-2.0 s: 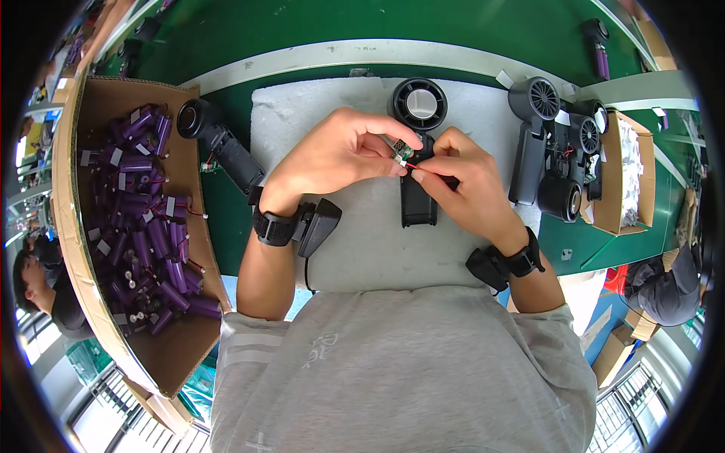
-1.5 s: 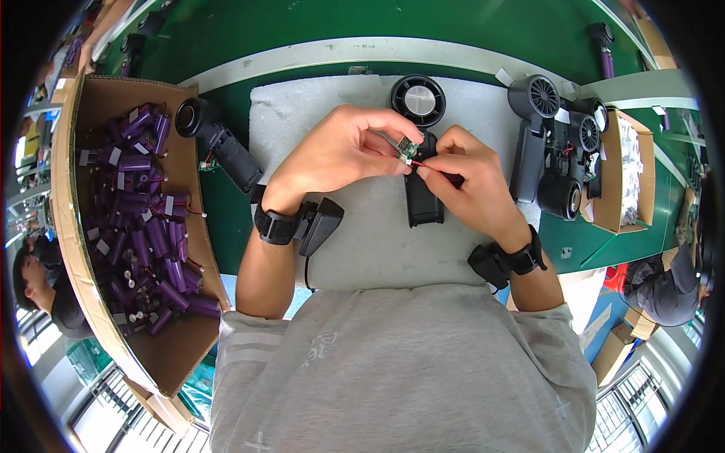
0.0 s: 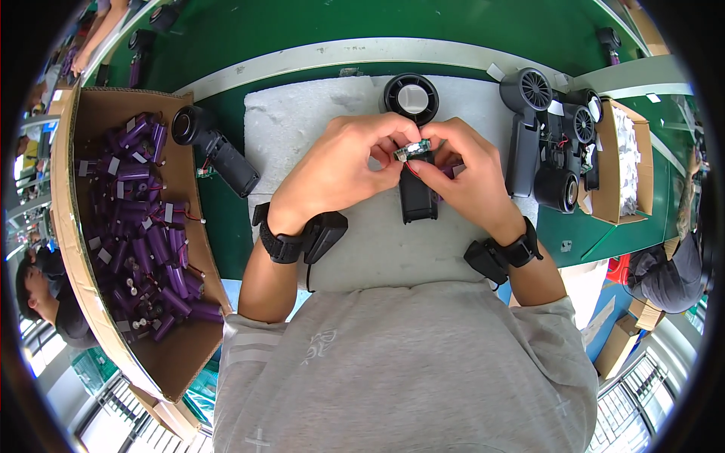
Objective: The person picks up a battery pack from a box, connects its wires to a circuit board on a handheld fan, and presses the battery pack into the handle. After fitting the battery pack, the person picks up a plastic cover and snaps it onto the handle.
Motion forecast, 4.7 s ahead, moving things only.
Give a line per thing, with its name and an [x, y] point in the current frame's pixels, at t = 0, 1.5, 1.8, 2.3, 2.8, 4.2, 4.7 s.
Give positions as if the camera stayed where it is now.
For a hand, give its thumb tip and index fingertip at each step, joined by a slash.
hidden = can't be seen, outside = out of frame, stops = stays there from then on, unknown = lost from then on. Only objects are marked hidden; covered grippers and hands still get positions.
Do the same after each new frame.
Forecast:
black handheld fan body: [416, 145] [414, 146] [412, 146] [409, 147] [410, 148] [412, 148] [403, 138]
purple battery pack: [449, 170] [448, 169] [445, 169] [441, 182] [443, 179] [440, 183] [439, 176]
left hand: [400, 166]/[414, 139] [391, 161]/[403, 147] [389, 162]/[403, 149] [387, 165]/[398, 151] [391, 174]/[405, 146] [385, 162]/[414, 150] [394, 149]/[408, 138]
right hand: [414, 164]/[422, 136] [410, 163]/[415, 138] [410, 163]/[415, 138] [413, 164]/[414, 140] [416, 168]/[414, 150] [416, 162]/[428, 151] [426, 189]/[417, 139]

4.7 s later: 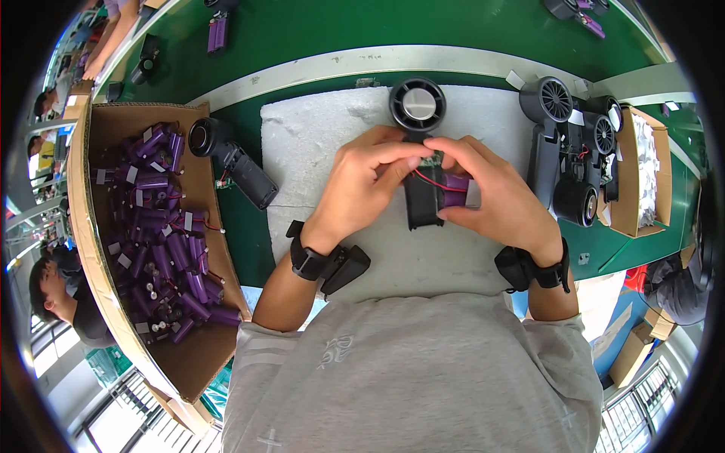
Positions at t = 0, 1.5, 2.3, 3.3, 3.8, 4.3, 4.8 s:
black handheld fan body: [421, 151] [400, 136] stops
purple battery pack: [458, 190] [450, 172] [450, 172] [449, 170] [446, 169] [457, 169] [451, 185]
small green circuit board: [428, 159] [401, 142] [401, 142] [403, 142] [400, 140] [406, 140] [405, 145]
white adhesive backing paper: [473, 194] [459, 174] [459, 173] [458, 172] [454, 163] [669, 162] hidden
left hand: [413, 162]/[427, 150] [391, 157]/[405, 135] [388, 159]/[405, 134] [389, 158]/[406, 134] [388, 156]/[403, 132] [392, 155]/[407, 131] [392, 160]/[411, 136]
right hand: [445, 203]/[436, 153] [467, 181]/[455, 161] [463, 183]/[455, 164] [462, 182]/[459, 169] [460, 175]/[464, 171] [644, 145]/[653, 134] [445, 193]/[430, 154]

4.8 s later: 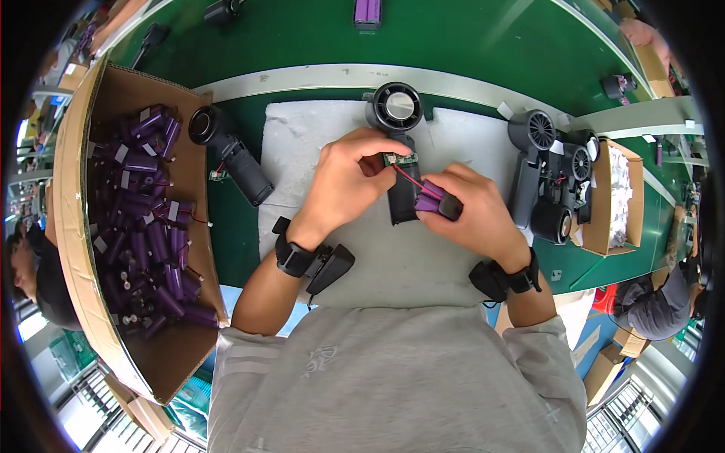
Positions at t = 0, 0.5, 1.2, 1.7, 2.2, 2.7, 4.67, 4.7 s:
purple battery pack: [438, 200] [443, 217] [441, 219] [439, 213] [414, 217] [409, 206] [411, 188] [412, 188]
left hand: [385, 172]/[406, 151] [397, 178]/[406, 154] [397, 180]/[405, 155] [395, 179]/[407, 153] [393, 174]/[405, 152] [394, 169]/[406, 153] [401, 186]/[408, 153] [401, 185]/[409, 153]
right hand: [432, 207]/[423, 169] [444, 199]/[418, 171] [452, 263]/[419, 179] [447, 252]/[424, 181] [423, 248]/[410, 183] [414, 229]/[405, 180] [415, 215]/[405, 161] [415, 216]/[405, 161]

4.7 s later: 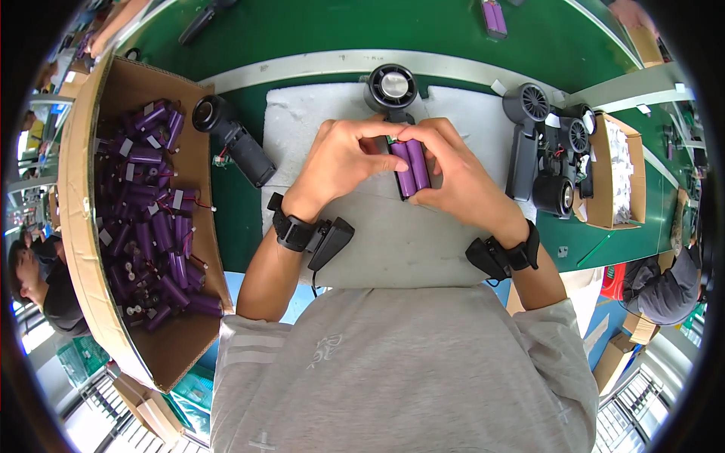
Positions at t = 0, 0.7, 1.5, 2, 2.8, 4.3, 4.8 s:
black handheld fan body: [401, 129] [395, 128] [401, 94] hidden hidden hidden [553, 31]
purple battery pack: [411, 168] [385, 163] [364, 140] [511, 30] stops
black handheld fan body: hidden outside outside outside [400, 19] [395, 153] [411, 144]
purple battery pack: hidden hidden hidden hidden hidden [184, 196] [461, 185]
small green circuit board: hidden hidden hidden hidden [396, 19] hidden [401, 144]
left hand: [400, 165]/[406, 133] [399, 164]/[407, 127] [399, 138]/[397, 102] [401, 131]/[399, 108] [397, 113]/[394, 96] [414, 155]/[398, 139] [412, 159]/[399, 145]
right hand: [416, 194]/[402, 138] [413, 205]/[402, 138] [416, 150]/[421, 104] outside [419, 15]/[412, 6] [123, 157]/[153, 159] [443, 128]/[431, 146]

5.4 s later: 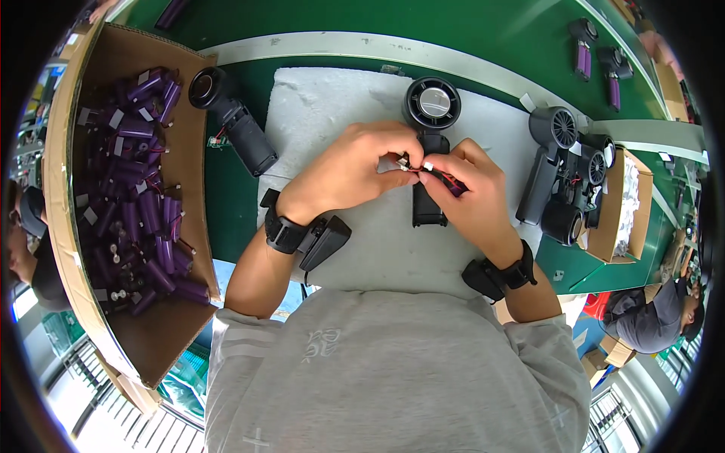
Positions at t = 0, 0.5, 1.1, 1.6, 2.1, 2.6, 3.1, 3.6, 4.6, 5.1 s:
small green circuit board: [403, 163] [397, 167] [405, 169] [403, 167] [404, 165] [405, 162] [406, 158] [406, 154] [414, 146] [422, 145]
left hand: [412, 180]/[416, 164] [393, 181]/[412, 166] [401, 182]/[421, 173] [408, 181]/[414, 173] [424, 181]/[415, 172] [426, 176]/[418, 170] [408, 181]/[422, 159] [404, 174]/[419, 156] [408, 170]/[415, 147] [407, 162]/[430, 139]

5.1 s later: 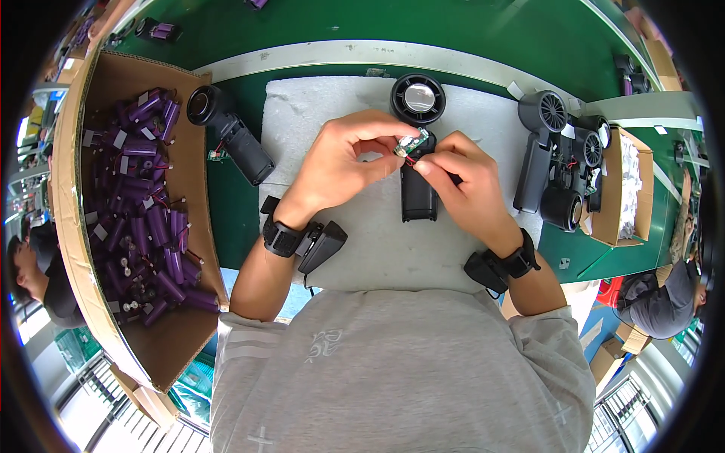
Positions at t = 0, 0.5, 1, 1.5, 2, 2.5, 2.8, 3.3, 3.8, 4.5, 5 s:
purple battery pack: [455, 179] [444, 184] [447, 186] [443, 189] [444, 189] [444, 193] [444, 195] [443, 188] stops
small green circuit board: [411, 143] [418, 147] [426, 150] [426, 152] [423, 145] [416, 151] stops
left hand: [398, 161]/[418, 136] [396, 158]/[413, 132] [401, 162]/[415, 145] [395, 162]/[412, 148] [400, 163]/[414, 142] [407, 173]/[409, 142] [404, 176]/[409, 144] [403, 169]/[401, 146] stops
right hand: [421, 167]/[423, 163] [416, 161]/[424, 140] [419, 162]/[429, 136] [420, 162]/[421, 137] [420, 157]/[424, 133] [425, 159]/[424, 140] [426, 165]/[422, 149] [425, 156]/[422, 140] stops

